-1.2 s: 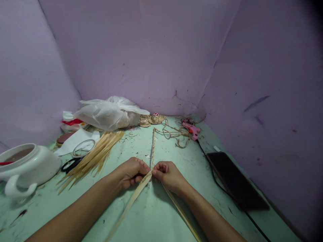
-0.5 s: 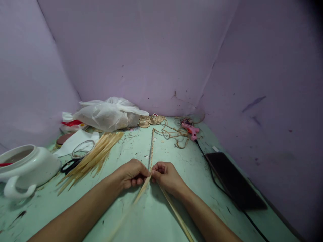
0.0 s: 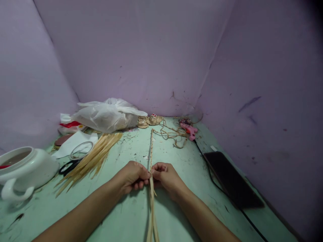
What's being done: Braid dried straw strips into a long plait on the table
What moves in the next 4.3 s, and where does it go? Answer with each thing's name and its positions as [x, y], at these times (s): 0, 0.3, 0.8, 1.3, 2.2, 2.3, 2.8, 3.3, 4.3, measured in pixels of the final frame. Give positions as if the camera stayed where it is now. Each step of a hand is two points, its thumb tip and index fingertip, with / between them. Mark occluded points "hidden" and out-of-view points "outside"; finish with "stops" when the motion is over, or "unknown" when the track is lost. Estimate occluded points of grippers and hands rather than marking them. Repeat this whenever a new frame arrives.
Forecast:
left hand: [150, 176]/[149, 179] [150, 177]/[152, 170] [151, 178]/[151, 175] [148, 180]/[148, 176] [151, 178]/[150, 175] [149, 176]/[149, 175] [155, 176]/[152, 175] [143, 174]/[145, 173] [148, 177]/[149, 180]
right hand: [148, 171]/[152, 172] [148, 171]/[152, 172] [148, 169]/[151, 173] [148, 172]/[151, 176] [150, 175]/[153, 172] [150, 174]/[154, 171] [152, 173]/[155, 170] [151, 174]/[152, 175] [155, 177]/[154, 180]

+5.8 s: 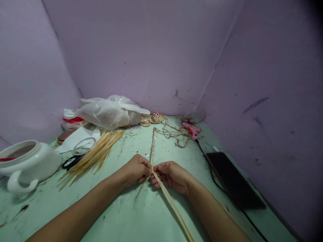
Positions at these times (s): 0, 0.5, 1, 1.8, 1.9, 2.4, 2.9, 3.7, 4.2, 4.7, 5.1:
left hand: [151, 174]/[152, 176] [151, 173]/[154, 177] [141, 175]/[145, 175] [138, 178]/[141, 180] [140, 175]/[142, 177] [147, 174]/[146, 175] [151, 170]/[147, 173] [152, 174]/[148, 180] [150, 173]/[148, 175] [151, 175]/[150, 167] [152, 175]/[150, 172]

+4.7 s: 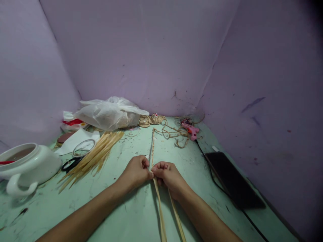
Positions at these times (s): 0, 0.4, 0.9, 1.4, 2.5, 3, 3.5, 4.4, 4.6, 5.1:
left hand: [150, 177]/[150, 169] [151, 176]/[149, 173] [153, 173]/[153, 178] [153, 174]/[150, 178] [150, 176]/[148, 180] [151, 177]/[152, 179] [152, 177]/[151, 182] [155, 187]/[153, 192] [151, 172]/[153, 173] [146, 179]/[144, 182]
right hand: [152, 170]/[154, 173] [152, 172]/[154, 173] [154, 172]/[155, 172] [155, 174]/[155, 174] [162, 175]/[163, 177] [155, 193]/[155, 199] [150, 174]/[151, 182] [150, 174]/[148, 177] [148, 171]/[151, 180] [157, 180]/[155, 186]

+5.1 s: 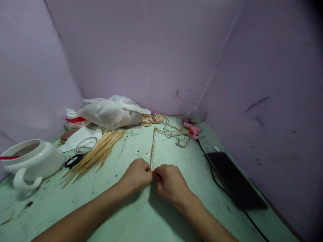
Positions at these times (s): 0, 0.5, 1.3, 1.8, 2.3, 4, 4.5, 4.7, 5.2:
straw plait with loose ends: [152, 167] [155, 168] [152, 168] [153, 165] [153, 168] [161, 171] [161, 173] [159, 170] [154, 163]
single dried straw strip: hidden hidden hidden hidden hidden hidden [109, 153] [109, 149] [171, 160]
left hand: [147, 177]/[146, 179] [152, 175]/[152, 180] [149, 179]/[151, 184] [152, 186]/[152, 193] [158, 176]/[155, 178] [156, 186]/[159, 182] [157, 184]/[161, 182] unknown
right hand: [158, 178]/[156, 184] [155, 193]/[152, 185] [153, 175]/[154, 181] [153, 175]/[151, 177] [150, 176]/[152, 178] [123, 137]/[122, 136] [116, 138]/[116, 137] [115, 129]/[117, 130] [169, 127]/[172, 129]

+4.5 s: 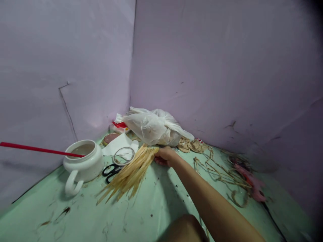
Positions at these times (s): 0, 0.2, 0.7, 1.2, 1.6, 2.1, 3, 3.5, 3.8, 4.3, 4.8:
straw plait with loose ends: [207, 234] [207, 230] [206, 220] [208, 232] [207, 235] [208, 231] [216, 240] [216, 240] [217, 239] [215, 240] [215, 238]
single dried straw strip: [143, 171] [148, 169] outside outside outside outside outside outside outside outside outside
right hand: [152, 155]/[154, 155] [159, 148]/[161, 150] [288, 204]/[279, 202] [256, 195]/[257, 194] [222, 173]/[226, 175] outside outside outside outside outside outside

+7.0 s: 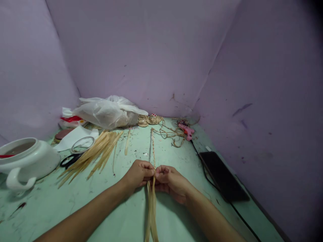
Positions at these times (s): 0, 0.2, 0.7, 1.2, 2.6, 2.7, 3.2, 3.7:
left hand: [158, 173]/[154, 175] [158, 172]/[154, 176] [158, 172]/[155, 176] [155, 173]/[151, 179] [152, 184]/[151, 193] [152, 185]/[152, 195] [153, 173]/[148, 176] [154, 174]/[152, 182]
right hand: [154, 176]/[158, 175] [154, 176]/[158, 173] [156, 177]/[158, 172] [153, 176]/[156, 174] [155, 177]/[156, 176] [155, 177]/[155, 176] [153, 177]/[155, 179] [153, 176]/[154, 180]

